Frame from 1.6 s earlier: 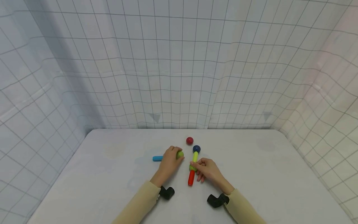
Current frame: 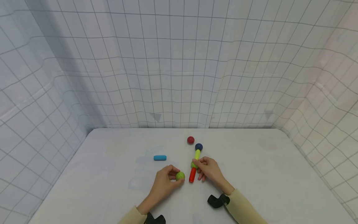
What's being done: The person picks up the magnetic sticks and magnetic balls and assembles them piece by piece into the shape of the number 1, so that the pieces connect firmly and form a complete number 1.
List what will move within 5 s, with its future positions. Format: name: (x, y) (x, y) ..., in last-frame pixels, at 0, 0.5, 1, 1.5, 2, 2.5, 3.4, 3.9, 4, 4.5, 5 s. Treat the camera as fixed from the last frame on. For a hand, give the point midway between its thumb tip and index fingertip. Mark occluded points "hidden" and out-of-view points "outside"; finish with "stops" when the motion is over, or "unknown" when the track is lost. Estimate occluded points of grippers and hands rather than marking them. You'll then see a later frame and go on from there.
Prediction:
green magnetic ball: (180, 177) (182, 179) (186, 184) (188, 185) (189, 185) (191, 186) (190, 187) (190, 187) (190, 187) (192, 184) (194, 179)
left hand: (176, 176) (178, 179) (182, 184) (183, 185) (184, 185) (186, 185) (181, 179) (170, 169) (167, 166) (161, 158) (160, 157)

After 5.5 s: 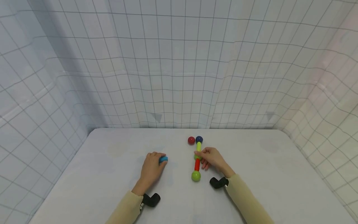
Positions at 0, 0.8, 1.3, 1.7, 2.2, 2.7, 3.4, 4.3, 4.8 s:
light blue magnetic stick: (163, 159) (178, 168) (185, 181) (189, 183) (193, 186) (194, 185) (195, 184) (196, 182) (196, 181)
left hand: (160, 159) (173, 169) (181, 176) (185, 179) (189, 182) (191, 182) (191, 180) (193, 177) (184, 166)

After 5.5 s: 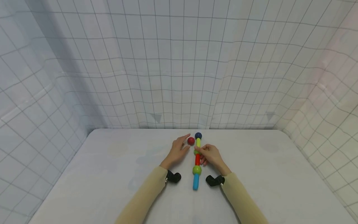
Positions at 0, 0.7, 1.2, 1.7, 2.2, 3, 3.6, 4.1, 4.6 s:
red magnetic ball: (191, 141) (185, 148) (179, 156) (176, 168) (177, 176) stops
left hand: (184, 140) (183, 147) (178, 156) (174, 167) (174, 175) stops
right hand: (192, 150) (191, 150) (191, 150) (190, 149) (189, 148) (189, 148) (190, 176) (187, 179) (187, 178)

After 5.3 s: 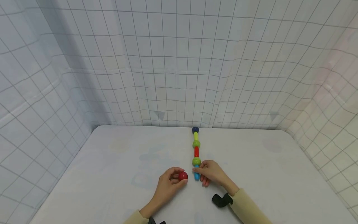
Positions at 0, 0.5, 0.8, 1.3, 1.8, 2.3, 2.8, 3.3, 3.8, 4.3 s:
red magnetic ball: (183, 177) (186, 180) (190, 182) (190, 182) (190, 183) (193, 184) (195, 182) stops
left hand: (180, 175) (183, 179) (186, 181) (186, 182) (186, 182) (188, 184) stops

